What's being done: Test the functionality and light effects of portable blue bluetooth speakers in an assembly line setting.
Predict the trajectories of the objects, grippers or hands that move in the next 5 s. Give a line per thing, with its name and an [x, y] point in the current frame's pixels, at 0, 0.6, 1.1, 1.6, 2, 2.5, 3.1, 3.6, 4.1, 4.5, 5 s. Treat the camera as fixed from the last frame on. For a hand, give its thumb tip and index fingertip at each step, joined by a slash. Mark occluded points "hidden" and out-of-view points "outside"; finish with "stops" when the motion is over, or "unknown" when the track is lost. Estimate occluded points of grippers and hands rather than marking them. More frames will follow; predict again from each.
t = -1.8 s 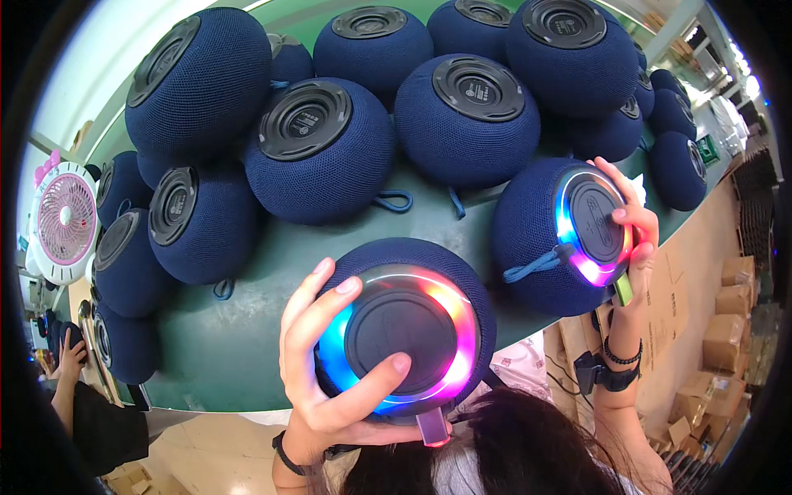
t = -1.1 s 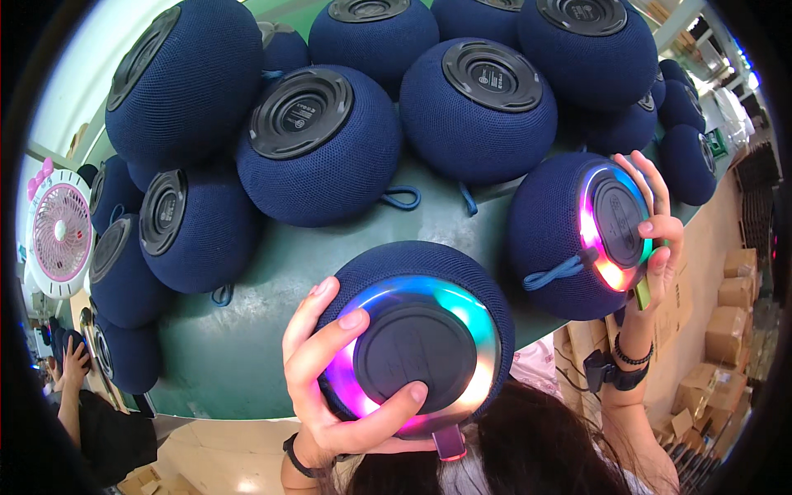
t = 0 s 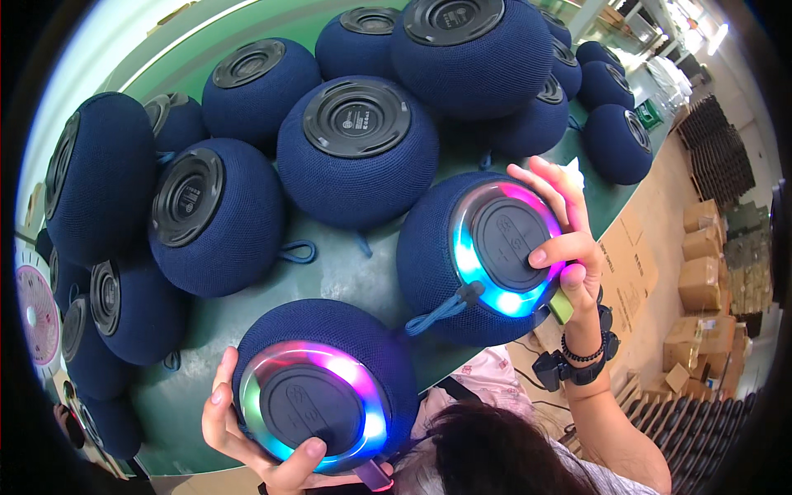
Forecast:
blue spherical speaker with light ring: [325, 386] [324, 384] [325, 385] [327, 384] [328, 382] [322, 385] [323, 381] [333, 377] [337, 381] [351, 379] [305, 357]
silver-purple USB drive: [374, 475] [374, 475] [374, 475] [374, 475] [374, 475] [374, 475] [374, 475] [374, 475] [427, 434] [427, 432] [595, 356]
left hand: [390, 454]/[310, 431] [396, 451]/[284, 422] [390, 450]/[310, 410] [393, 453]/[302, 409] [386, 443]/[326, 411] [396, 451]/[281, 427] [404, 443]/[263, 409] [414, 436]/[293, 378] [407, 433]/[249, 365] [412, 435]/[242, 356] [368, 406]/[191, 327]
right hand: [590, 285]/[528, 257] [608, 262]/[533, 242] [608, 262]/[529, 229] [606, 267]/[525, 234] [606, 267]/[524, 230] [598, 270]/[514, 233] [641, 304]/[619, 196] [411, 459]/[454, 419] [402, 428]/[455, 421] [402, 434]/[451, 425] [577, 357]/[577, 349]

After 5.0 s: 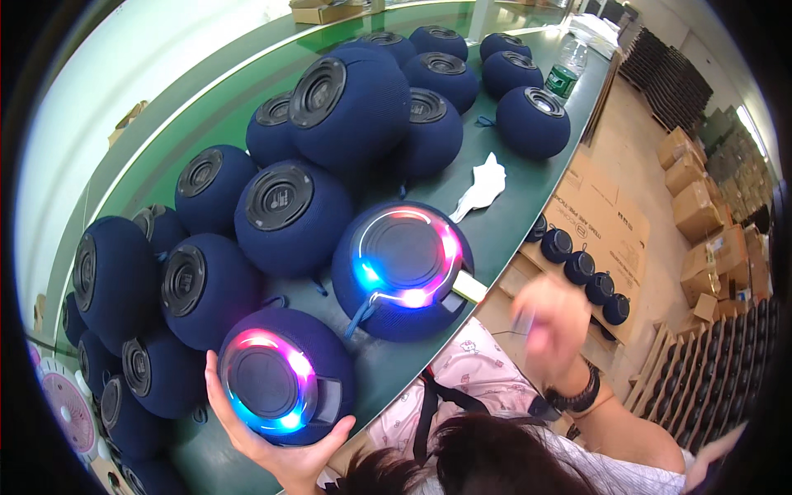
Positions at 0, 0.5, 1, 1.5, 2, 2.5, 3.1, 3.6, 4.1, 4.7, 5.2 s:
silver-purple USB drive: [525, 322] [465, 224] [466, 224] [466, 224] [466, 224] [466, 224] [466, 224] hidden hidden hidden hidden
green USB drive: [469, 287] [469, 287] [467, 289] [464, 295] [467, 291] [519, 220] [466, 210] hidden hidden hidden hidden
left hand: [350, 411]/[203, 366] [472, 376]/[406, 312] [461, 320]/[363, 252] [446, 301]/[355, 245] [452, 299]/[355, 243] [454, 305]/[351, 232] [324, 429]/[195, 414] [338, 426]/[228, 367] [341, 446]/[263, 383] [346, 433]/[288, 378] [333, 426]/[284, 379]
right hand: [508, 327]/[515, 321] [475, 244]/[485, 223] [439, 308]/[476, 283] [437, 306]/[470, 299] [442, 308]/[477, 300] [510, 237]/[524, 241] [476, 221]/[469, 195] [444, 297]/[405, 234] [471, 304]/[413, 251] [470, 300]/[415, 248] unknown

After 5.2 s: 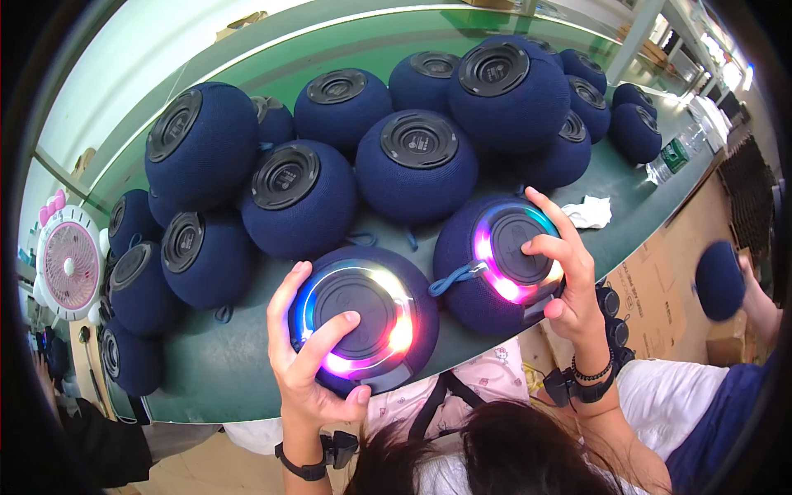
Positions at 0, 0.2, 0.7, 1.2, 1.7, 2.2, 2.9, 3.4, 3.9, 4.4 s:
left hand: [377, 378]/[351, 313] [376, 377]/[351, 313] [369, 376]/[350, 317] [368, 376]/[351, 317] [366, 374]/[351, 317] [368, 371]/[349, 317] [390, 398]/[259, 288] [398, 402]/[267, 297] [280, 441]/[257, 435] [275, 388]/[273, 383]

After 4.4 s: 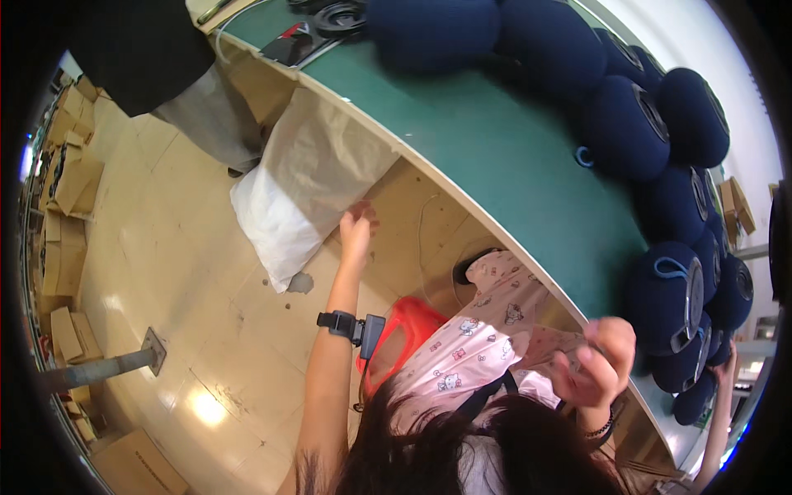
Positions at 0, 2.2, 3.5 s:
small white piece: hidden [382, 227] [559, 270]
left hand: [367, 214]/[367, 209] [394, 228]/[394, 227] [550, 278]/[563, 283]
right hand: [561, 350]/[584, 345] [524, 277]/[587, 193] [638, 363]/[692, 286]

